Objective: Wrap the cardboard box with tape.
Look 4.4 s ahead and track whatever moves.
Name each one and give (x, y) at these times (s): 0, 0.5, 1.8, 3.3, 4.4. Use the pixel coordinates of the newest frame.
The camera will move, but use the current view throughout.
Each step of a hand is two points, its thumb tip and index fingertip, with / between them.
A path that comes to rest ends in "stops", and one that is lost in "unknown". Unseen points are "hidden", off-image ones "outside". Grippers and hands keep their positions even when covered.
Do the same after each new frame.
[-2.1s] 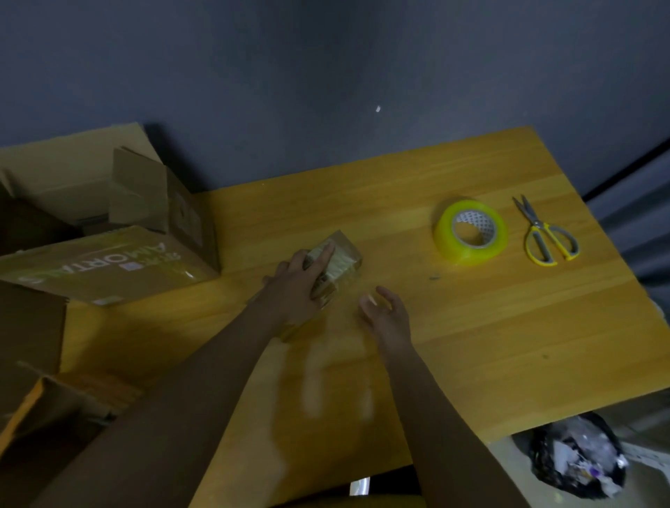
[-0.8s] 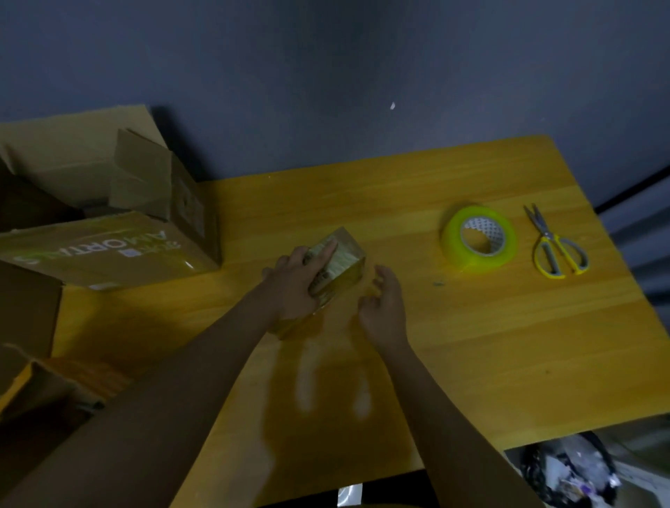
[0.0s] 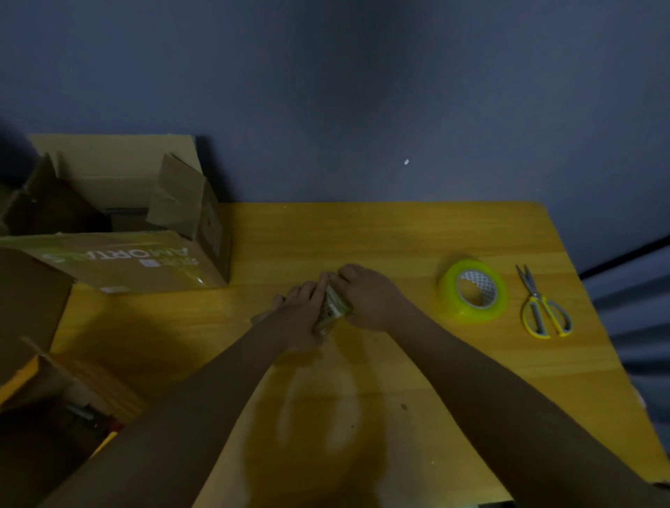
small taped cardboard box: (317, 311) (312, 320) (323, 360) (333, 323) (326, 365)
left hand: (332, 335)/(324, 269) (328, 329)/(309, 296) (334, 400)/(318, 336) (337, 342)/(327, 287) (314, 378)/(317, 343)
right hand: (342, 308)/(328, 267) (326, 339)/(332, 312) (338, 369)/(351, 343) (366, 340)/(371, 314) (346, 369)/(358, 331)

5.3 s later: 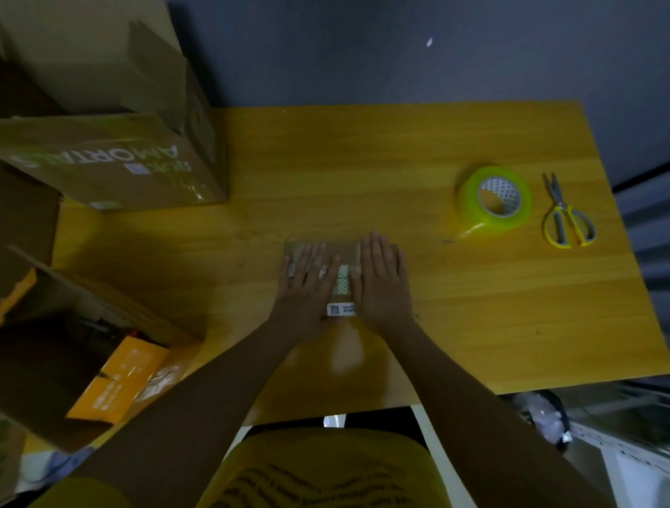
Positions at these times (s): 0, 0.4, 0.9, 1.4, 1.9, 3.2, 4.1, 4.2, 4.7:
small taped cardboard box: (341, 280) (343, 272) (356, 267) (324, 254) (308, 262) stops
yellow packing tape roll: (494, 199) (494, 199) (494, 199) (494, 199) (504, 195) (512, 217) (499, 233) (504, 231) (509, 228)
left hand: (349, 312)/(329, 262) (360, 308)/(337, 248) (322, 235)/(324, 250) (310, 253)/(287, 229) (415, 216)/(413, 188) (509, 226)/(486, 200) (491, 225)/(479, 205) (495, 222)/(485, 205) (508, 211)/(501, 193)
right hand: (355, 269)/(367, 240) (369, 319)/(400, 271) (342, 220)/(362, 189) (362, 233)/(368, 209) (496, 237)/(500, 213) (513, 220)/(506, 209) (494, 252)/(486, 224) (497, 249)/(487, 222) (504, 244)/(494, 220)

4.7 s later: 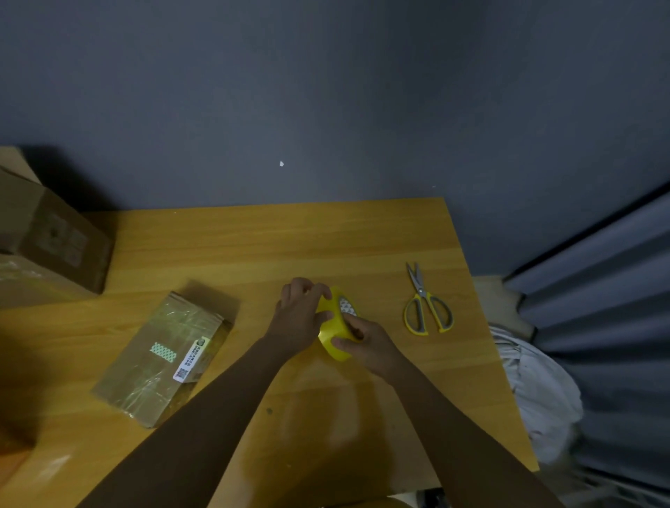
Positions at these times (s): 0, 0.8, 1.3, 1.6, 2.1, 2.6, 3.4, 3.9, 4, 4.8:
yellow packing tape roll: (337, 324) (338, 324) (339, 324) (343, 324) (342, 324) (341, 326) (343, 322) (331, 313) (313, 306) (137, 396)
left hand: (329, 309)/(328, 292) (333, 312)/(329, 299) (336, 310)/(334, 295) (337, 310)/(337, 295) (341, 309)/(339, 289) (334, 304)/(329, 308) (330, 304)/(331, 300) (288, 295)/(298, 294) (264, 302)/(276, 292) (73, 333)/(51, 343)
right hand: (333, 340)/(331, 315) (335, 344)/(333, 316) (336, 341)/(334, 312) (339, 341)/(337, 312) (340, 341)/(339, 315) (339, 347)/(338, 318) (340, 341)/(339, 313) (331, 306)/(324, 291) (314, 297)/(311, 279) (110, 359)/(184, 355)

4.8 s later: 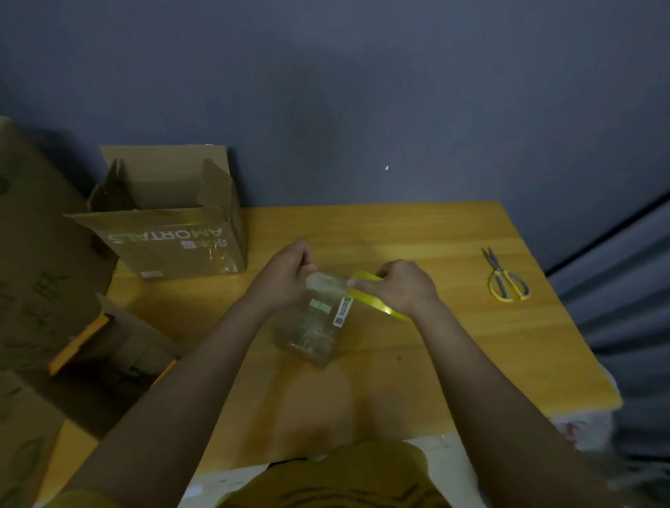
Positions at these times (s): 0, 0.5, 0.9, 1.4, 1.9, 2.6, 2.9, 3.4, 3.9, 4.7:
small taped cardboard box: (316, 317) (316, 317) (316, 317) (316, 317) (316, 317) (318, 311) (317, 309) (314, 306) (290, 287) (264, 278)
yellow packing tape roll: (381, 296) (381, 359) (366, 357) (361, 360) (354, 358) (354, 359) (354, 358) (359, 353) (333, 305) (295, 284)
left hand: (312, 263)/(309, 265) (271, 299)/(269, 300) (273, 301)/(269, 301) (272, 302)/(270, 301) (265, 323)/(273, 321) (293, 308)/(278, 312) (320, 363)/(315, 301) (331, 355)/(310, 299) (306, 323)/(277, 288) (285, 317)/(281, 271)
right hand: (346, 278)/(376, 287) (344, 318)/(375, 337) (340, 326)/(371, 336) (335, 330)/(365, 340) (326, 327)/(358, 333) (330, 328)/(357, 334) (328, 326)/(356, 333) (340, 334)/(362, 352) (299, 281)/(324, 276) (273, 264)/(304, 278)

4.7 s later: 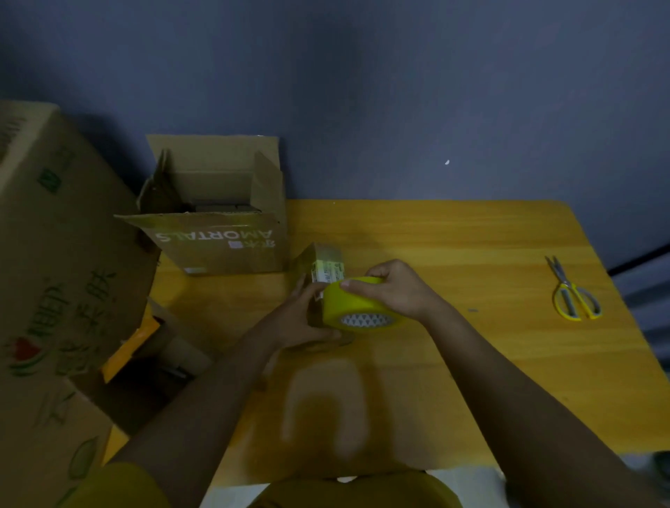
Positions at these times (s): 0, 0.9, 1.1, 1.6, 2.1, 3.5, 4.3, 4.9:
small taped cardboard box: (319, 288) (333, 289) (343, 296) (343, 295) (343, 296) (339, 310) (346, 312) (345, 310)
yellow packing tape roll: (362, 305) (368, 305) (427, 281) (432, 295) (416, 307) (380, 325) (453, 322) (446, 315)
left hand: (345, 336)/(337, 282) (365, 343)/(341, 269) (363, 344)/(340, 273) (365, 343)/(341, 273) (366, 330)/(337, 276) (334, 351)/(325, 297) (345, 369)/(325, 299) (346, 368)/(324, 300)
right hand: (340, 282)/(370, 298) (336, 281)/(381, 283) (378, 273)/(412, 258) (397, 286)/(421, 268) (385, 298)/(410, 291) (356, 307)/(366, 314) (410, 315)/(445, 313) (401, 316)/(424, 304)

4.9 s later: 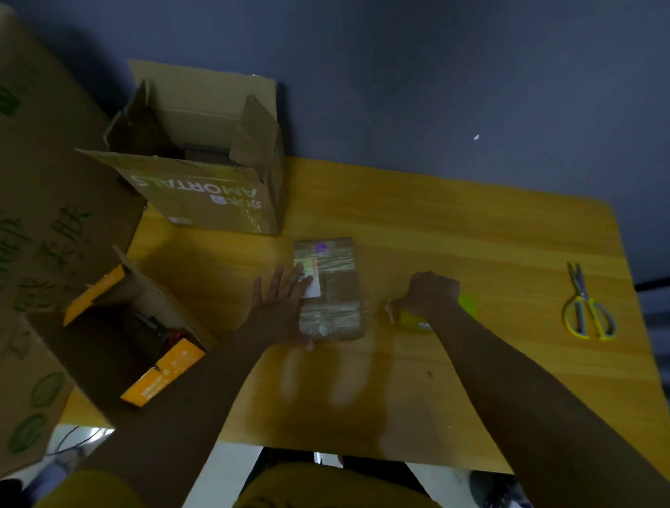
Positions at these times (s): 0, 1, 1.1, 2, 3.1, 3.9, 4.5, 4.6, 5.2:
small taped cardboard box: (328, 288) (330, 282) (341, 279) (335, 297) (326, 299) (342, 290) (330, 291) (329, 290) (336, 295)
yellow packing tape roll: (434, 312) (440, 312) (440, 309) (406, 318) (385, 319) (381, 317) (335, 316) (334, 315) (437, 338)
left hand: (316, 348)/(307, 274) (359, 341)/(361, 280) (368, 341)/(366, 279) (356, 352)/(333, 271) (359, 289)/(317, 266) (330, 285)/(309, 257) (308, 351)/(317, 282) (313, 351)/(317, 278) (322, 349)/(323, 281)
right hand: (386, 304)/(415, 295) (396, 297)/(434, 306) (401, 294)/(442, 306) (363, 312)/(389, 291) (364, 307)/(378, 305) (371, 319)/(383, 308) (330, 305)/(343, 299) (328, 304)/(343, 300) (398, 316)/(433, 308)

